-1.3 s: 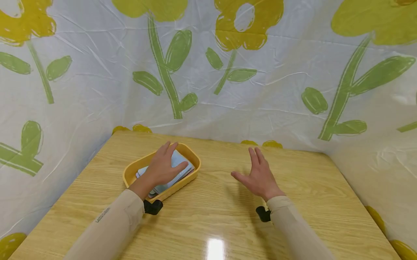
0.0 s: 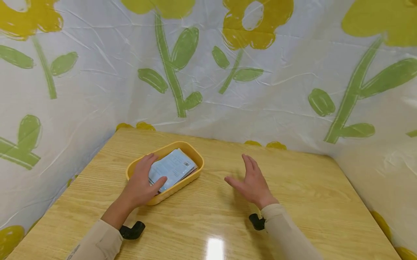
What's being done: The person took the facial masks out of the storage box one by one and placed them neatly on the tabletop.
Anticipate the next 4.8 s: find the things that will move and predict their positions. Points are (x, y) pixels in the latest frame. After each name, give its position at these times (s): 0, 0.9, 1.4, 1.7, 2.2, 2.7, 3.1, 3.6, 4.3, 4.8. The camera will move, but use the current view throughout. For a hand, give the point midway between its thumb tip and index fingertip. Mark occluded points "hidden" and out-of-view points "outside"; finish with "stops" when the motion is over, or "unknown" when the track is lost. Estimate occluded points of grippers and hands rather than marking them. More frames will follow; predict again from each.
left hand: (168, 167) (143, 166) (145, 169) (146, 173) stops

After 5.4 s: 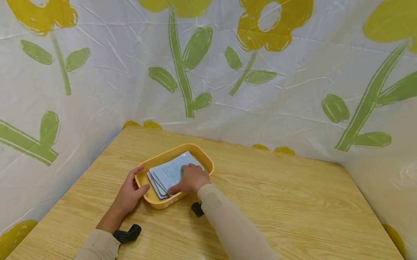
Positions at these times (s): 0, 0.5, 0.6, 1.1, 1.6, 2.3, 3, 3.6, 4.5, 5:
light blue facial mask packet: (177, 172) (178, 172) (178, 172) (178, 173) (176, 173) (176, 173) (175, 174) (174, 173) (193, 165) (208, 160)
right hand: (182, 179) (185, 181) (185, 181) (186, 180) (185, 180) (186, 179) (186, 176) (189, 166) (208, 158) (227, 156)

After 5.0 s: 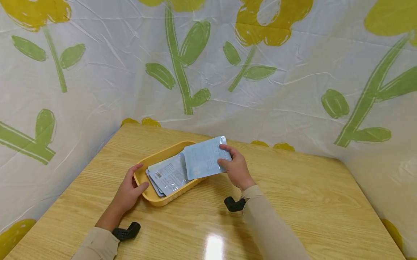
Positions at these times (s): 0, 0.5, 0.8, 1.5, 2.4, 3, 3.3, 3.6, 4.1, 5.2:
light blue facial mask packet: (207, 157) (218, 159) (228, 156) (238, 161) (239, 166) stops
right hand: (226, 153) (237, 155) (247, 154) (256, 159) (260, 165) (258, 161) (253, 159) (244, 154) (227, 151) (194, 163)

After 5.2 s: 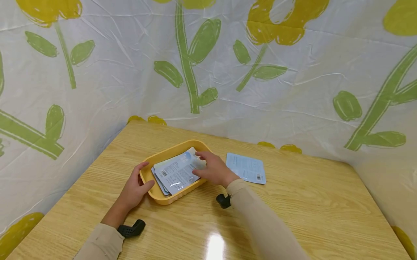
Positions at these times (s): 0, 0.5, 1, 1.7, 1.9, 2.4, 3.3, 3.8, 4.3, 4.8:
pale lavender glossy facial mask packet: (180, 170) (180, 170) (181, 171) (177, 173) (177, 173) (173, 176) (172, 175) stops
right hand: (201, 162) (199, 166) (199, 169) (197, 170) (196, 170) (194, 172) (191, 169) (187, 168) (180, 171) (183, 172)

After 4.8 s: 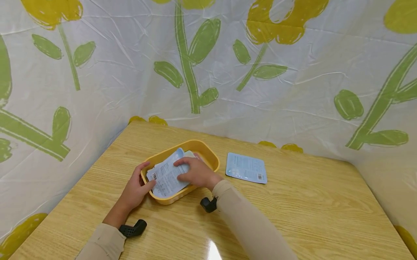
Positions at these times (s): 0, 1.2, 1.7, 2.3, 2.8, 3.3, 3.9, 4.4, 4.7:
pale lavender glossy facial mask packet: (170, 173) (208, 159) (232, 155) (248, 160) (246, 175) (246, 187) (246, 194) stops
right hand: (183, 172) (223, 159) (247, 155) (263, 160) (262, 175) (261, 186) (261, 197) (260, 200) (264, 198)

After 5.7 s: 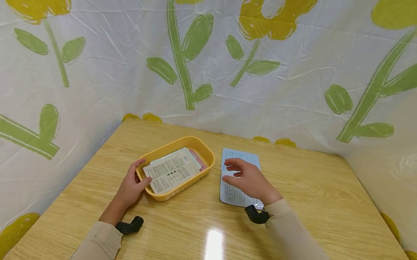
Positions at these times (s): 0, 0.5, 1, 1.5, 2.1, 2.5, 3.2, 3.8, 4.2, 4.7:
right hand: (230, 170) (202, 163) (194, 166) (195, 164) (194, 164) (194, 161) (183, 161) (178, 166) (180, 165) (182, 164)

